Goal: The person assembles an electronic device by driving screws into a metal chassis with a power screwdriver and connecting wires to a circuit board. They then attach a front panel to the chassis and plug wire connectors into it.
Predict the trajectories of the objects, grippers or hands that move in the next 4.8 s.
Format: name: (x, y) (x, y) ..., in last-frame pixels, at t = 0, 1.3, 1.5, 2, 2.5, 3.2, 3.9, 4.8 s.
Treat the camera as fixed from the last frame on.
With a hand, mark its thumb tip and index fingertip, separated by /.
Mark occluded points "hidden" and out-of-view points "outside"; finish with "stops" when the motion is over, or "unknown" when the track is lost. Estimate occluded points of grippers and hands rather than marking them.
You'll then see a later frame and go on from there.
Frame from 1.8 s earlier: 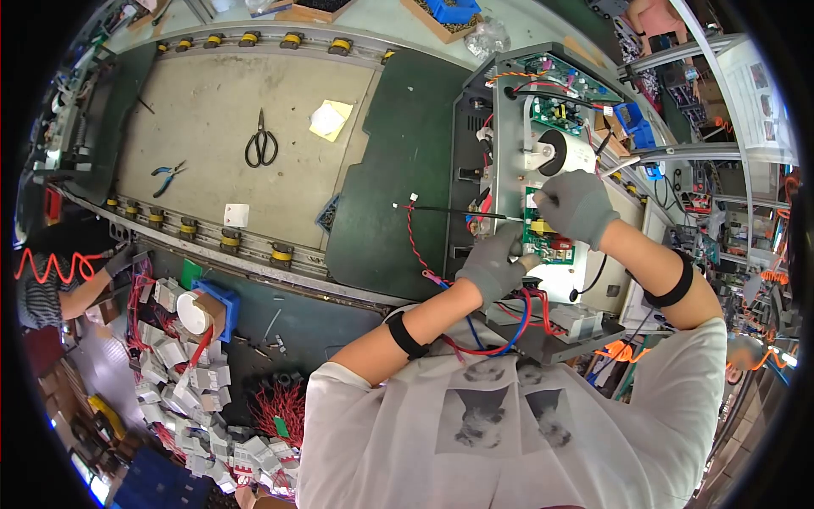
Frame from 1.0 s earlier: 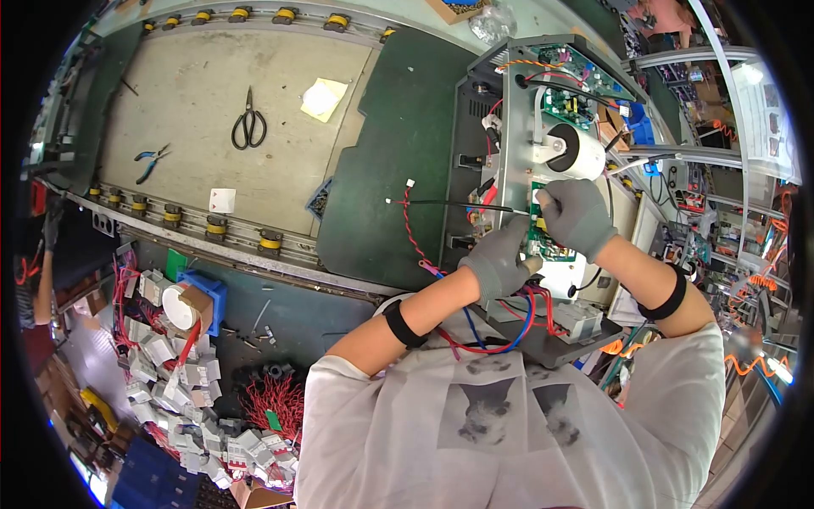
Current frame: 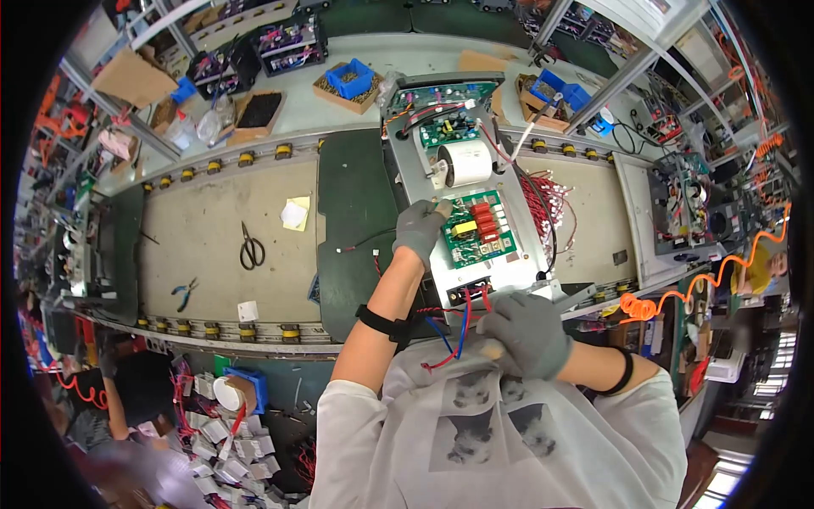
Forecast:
metal chassis with circuit boards: (468, 201) (565, 212) (576, 214) stops
thin black sleeved cable: (371, 237) (371, 237) (544, 267) (546, 275) (523, 277) (544, 275) stops
black sleeved wire harness with white connectors: (435, 115) (435, 115) (435, 115) (435, 115) (435, 115) (544, 187) (561, 195) (596, 187)
left hand: (449, 204)/(440, 215) (529, 250)/(518, 241) (538, 274)/(534, 285) (510, 333)/(511, 321) (467, 311)/(460, 301) (536, 180)/(516, 146) (554, 232)/(555, 216) (533, 156)/(522, 158)
right hand: (484, 343)/(485, 326) (646, 280)/(653, 285) (648, 281)/(656, 286) (524, 316)/(517, 305) (598, 288)/(601, 263) (585, 156)/(577, 151) (546, 155)/(533, 149) (548, 154)/(540, 149)

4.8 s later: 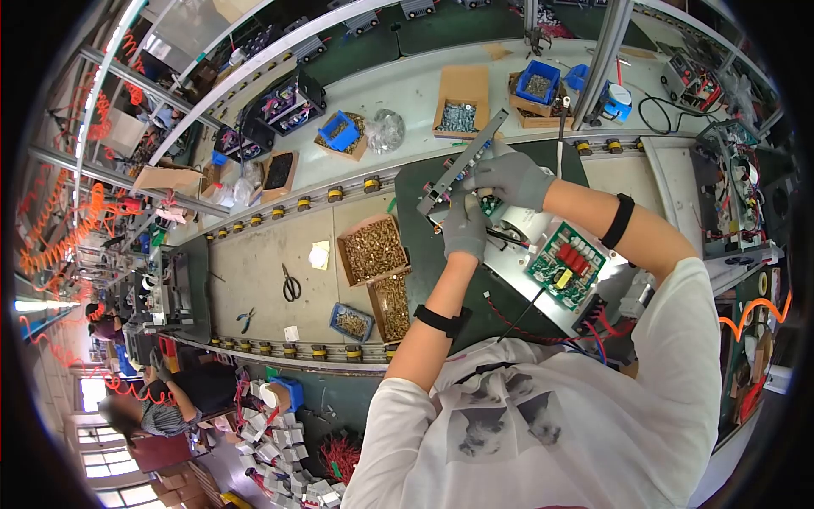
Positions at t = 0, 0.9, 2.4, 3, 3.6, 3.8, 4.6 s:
black sleeved wire harness with white connectors: (502, 235) (496, 240) (496, 240) (452, 270) (465, 267) (459, 269) (467, 255)
left hand: (472, 197)/(472, 197) (486, 203)/(478, 202) (442, 200)/(438, 179) (468, 257)/(468, 251) (473, 282)/(485, 260) (460, 288)/(475, 260) (477, 274)/(479, 270)
right hand: (491, 190)/(477, 188) (481, 170)/(487, 167) (481, 167)/(484, 164) (506, 211)/(504, 207) (464, 224)/(472, 210) (459, 221)/(472, 216) (460, 210)/(459, 219)

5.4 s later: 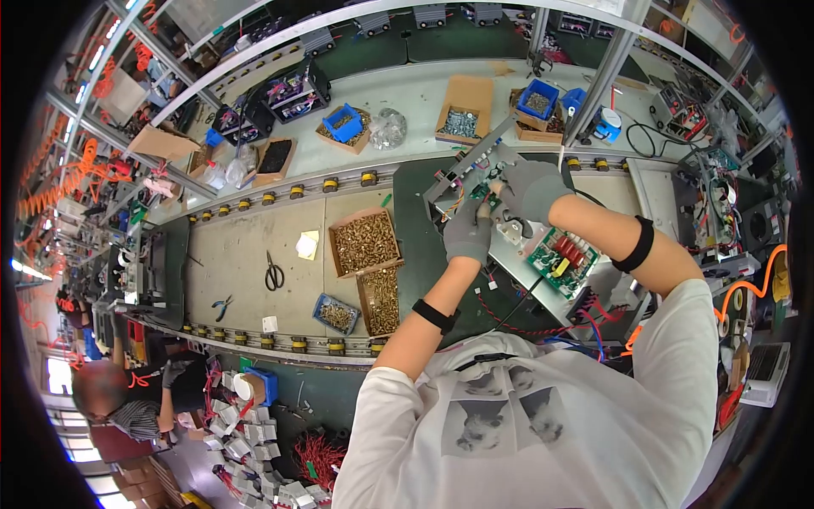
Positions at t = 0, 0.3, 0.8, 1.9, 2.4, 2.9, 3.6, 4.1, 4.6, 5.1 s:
black sleeved wire harness with white connectors: (490, 242) (490, 249) (482, 241) (482, 241) (482, 241) (482, 241) (482, 241) (482, 241) (445, 202) (448, 200)
left hand: (487, 208)/(481, 207) (487, 211)/(483, 204) (460, 208)/(452, 208) (452, 179)/(453, 155) (454, 186)/(455, 154) (455, 182)/(457, 156) (462, 176)/(461, 158) (452, 186)/(448, 166) (483, 223)/(478, 213) (468, 217)/(463, 205)
right hand: (497, 183)/(509, 179) (488, 180)/(490, 189) (493, 169)/(503, 157) (481, 174)/(493, 164) (482, 171)/(492, 164) (482, 167)/(493, 162) (488, 163)/(498, 158) (486, 166)/(496, 159) (502, 203)/(491, 196) (486, 171)/(484, 179)

